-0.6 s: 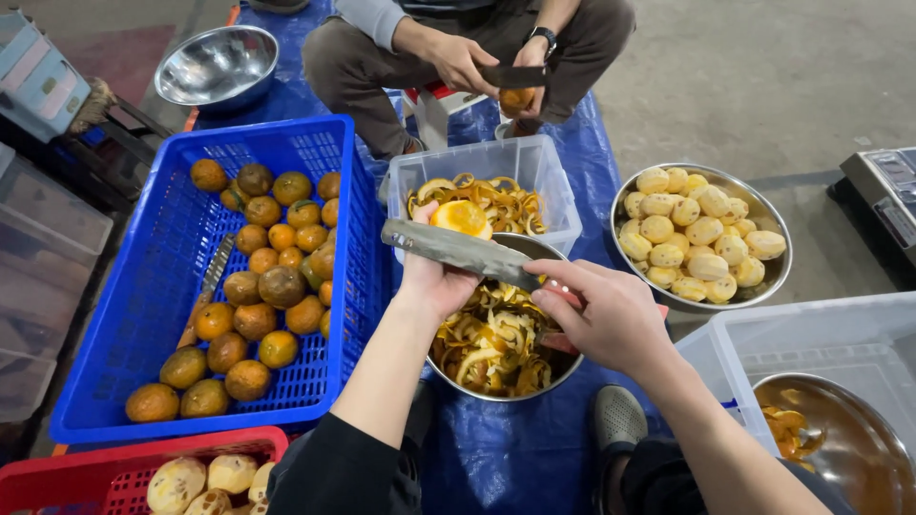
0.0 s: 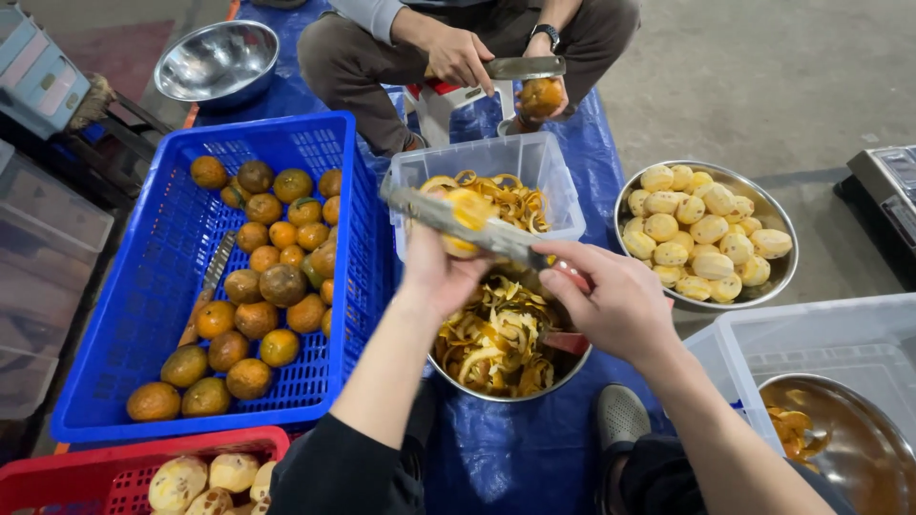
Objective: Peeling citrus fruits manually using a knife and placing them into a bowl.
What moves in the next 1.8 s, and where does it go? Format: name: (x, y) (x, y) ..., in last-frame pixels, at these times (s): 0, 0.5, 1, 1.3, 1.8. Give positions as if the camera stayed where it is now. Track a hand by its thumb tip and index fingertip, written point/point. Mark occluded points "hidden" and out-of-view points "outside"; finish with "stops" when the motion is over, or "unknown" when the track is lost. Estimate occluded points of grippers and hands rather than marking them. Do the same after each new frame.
partly peeled orange: (465, 223) (499, 257) (462, 233) (447, 223) (450, 220)
broad steel knife with red handle: (484, 235) (487, 206) (516, 244) (463, 251) (470, 240)
left hand: (434, 185)/(472, 196) (476, 203)/(515, 222) (435, 200)/(469, 213) (415, 197)/(452, 211) (424, 198)/(458, 203)
right hand: (543, 273)/(537, 243) (543, 261)/(528, 217) (550, 265)/(531, 234) (520, 294)/(506, 260) (526, 286)/(515, 252)

